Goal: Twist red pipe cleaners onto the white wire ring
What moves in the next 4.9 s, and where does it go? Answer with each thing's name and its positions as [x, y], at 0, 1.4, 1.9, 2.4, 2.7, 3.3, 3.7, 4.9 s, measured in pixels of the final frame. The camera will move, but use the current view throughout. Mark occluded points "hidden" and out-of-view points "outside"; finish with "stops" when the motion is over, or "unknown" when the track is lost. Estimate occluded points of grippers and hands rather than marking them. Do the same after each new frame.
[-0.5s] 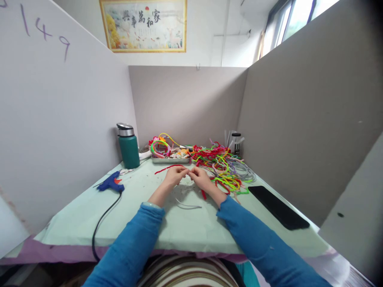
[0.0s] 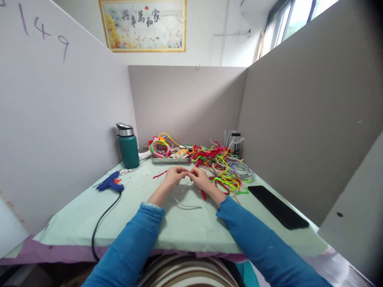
red pipe cleaner: [187, 171] [187, 173] [188, 173] [188, 174] [187, 175] [186, 179] stops

